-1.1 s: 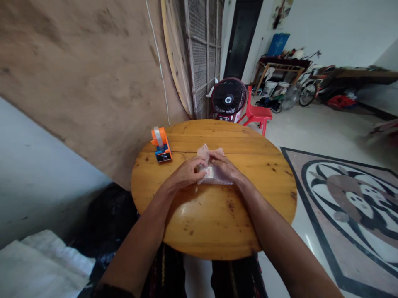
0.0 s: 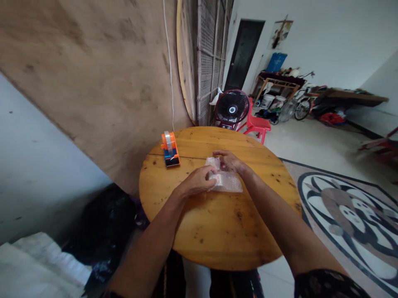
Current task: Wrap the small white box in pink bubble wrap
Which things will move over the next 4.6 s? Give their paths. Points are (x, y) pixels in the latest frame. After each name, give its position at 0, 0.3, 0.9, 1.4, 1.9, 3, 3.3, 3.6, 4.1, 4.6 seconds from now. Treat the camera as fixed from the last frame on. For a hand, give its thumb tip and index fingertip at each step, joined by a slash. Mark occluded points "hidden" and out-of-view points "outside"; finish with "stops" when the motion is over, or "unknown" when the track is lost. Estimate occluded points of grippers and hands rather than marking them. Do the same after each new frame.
pink bubble wrap: (224, 177) (225, 176) (224, 174) (222, 173) (221, 174) (213, 171) stops
left hand: (214, 181)/(217, 176) (214, 181)/(217, 177) (214, 181)/(217, 177) (214, 181)/(217, 177) (214, 181)/(217, 177) (212, 179)/(213, 181) (210, 174)/(212, 176) stops
right hand: (217, 161)/(213, 155) (222, 156)/(220, 150) (232, 178)/(238, 185) (232, 180)/(236, 183) (228, 179)/(232, 183) (216, 184)/(212, 186) (214, 184)/(214, 181) (215, 183)/(215, 169) (220, 166)/(222, 169) (218, 153)/(220, 159)

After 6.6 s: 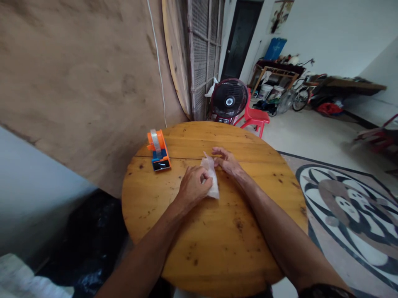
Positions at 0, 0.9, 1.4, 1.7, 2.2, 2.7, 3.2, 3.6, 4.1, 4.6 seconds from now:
right hand: (215, 160)/(212, 150) (217, 150)/(211, 149) (224, 147)/(221, 153) (217, 150)/(214, 149) (220, 159)/(217, 150) (220, 162)/(216, 159) (223, 160)/(220, 160) (228, 166)/(221, 163) (228, 160)/(224, 158) (223, 155)/(223, 157)

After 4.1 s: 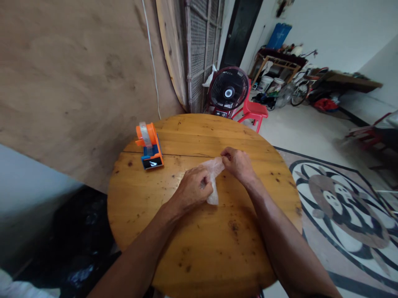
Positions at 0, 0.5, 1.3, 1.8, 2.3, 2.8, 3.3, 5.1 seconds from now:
left hand: (207, 184)/(206, 186) (207, 183)/(207, 186) (206, 185)/(208, 187) (207, 186)/(209, 186) (208, 182)/(209, 184) (209, 182)/(208, 186) (210, 183)/(208, 186) (205, 184)/(198, 172)
right hand: (226, 158)/(221, 156) (221, 153)/(221, 155) (225, 172)/(219, 173) (227, 168)/(223, 167) (217, 163)/(212, 164) (219, 150)/(216, 156) (222, 153)/(218, 149) (218, 183)/(221, 176)

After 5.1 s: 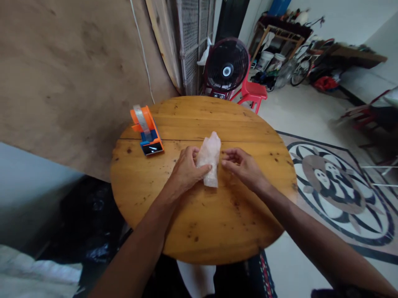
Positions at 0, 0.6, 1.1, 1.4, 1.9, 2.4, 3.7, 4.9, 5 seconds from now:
left hand: (207, 166)/(199, 155) (208, 173)/(208, 165) (203, 174)/(206, 179) (207, 172)/(209, 178) (205, 179)/(212, 186) (209, 177)/(213, 177) (209, 165)/(214, 161) (211, 173)/(215, 170) (211, 173)/(214, 171)
right hand: (220, 164)/(222, 157) (216, 173)/(213, 174) (219, 176)/(214, 176) (218, 177)/(213, 178) (229, 173)/(229, 177) (218, 180)/(208, 175) (217, 184)/(208, 184) (213, 161)/(212, 160) (215, 165)/(213, 164)

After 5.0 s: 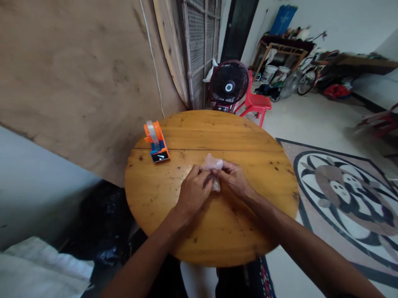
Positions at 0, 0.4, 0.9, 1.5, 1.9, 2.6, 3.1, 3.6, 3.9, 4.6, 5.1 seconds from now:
pink bubble wrap: (213, 170) (213, 177) (213, 180) (213, 176) (213, 177) (208, 182) (209, 182) stops
left hand: (210, 179)/(213, 177) (215, 178)/(212, 164) (215, 178)/(215, 176) (215, 176)/(215, 173) (214, 176)/(214, 174) (213, 180)/(213, 176) (211, 180)/(209, 178) (206, 183)/(211, 178) (204, 190)/(211, 179) (203, 189)/(208, 180) (207, 192)/(209, 180)
right hand: (213, 171)/(211, 170) (214, 175)/(213, 178) (219, 177)/(217, 171) (215, 167)/(214, 156) (218, 164)/(217, 165) (216, 192)/(218, 194) (212, 201)/(214, 203) (212, 202)/(213, 206) (212, 203)/(213, 206) (211, 209)/(203, 210) (212, 210)/(202, 209)

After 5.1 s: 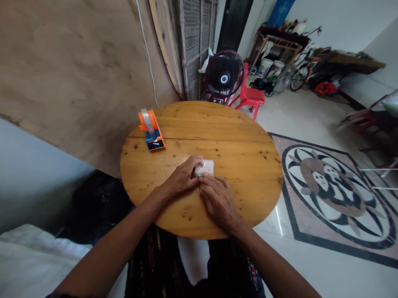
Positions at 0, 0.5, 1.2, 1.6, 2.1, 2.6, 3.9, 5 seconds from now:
pink bubble wrap: (205, 168) (206, 176) (200, 164) (199, 164) (200, 163) (199, 163) hidden hidden
small white box: hidden hidden (201, 170) hidden hidden hidden (202, 162) (204, 160)
left hand: (201, 177)/(203, 166) (205, 183)/(204, 173) (201, 166)/(206, 163) (204, 172)/(204, 163) (204, 170)/(204, 162) (204, 168)/(204, 163) (198, 162)/(198, 157) (201, 166)/(198, 150)
right hand: (206, 192)/(197, 191) (211, 194)/(205, 194) (206, 166)/(205, 167) (207, 166)/(207, 168) (206, 167)/(206, 170) (206, 169)/(203, 170) (204, 170)/(206, 154) (207, 168)/(210, 151)

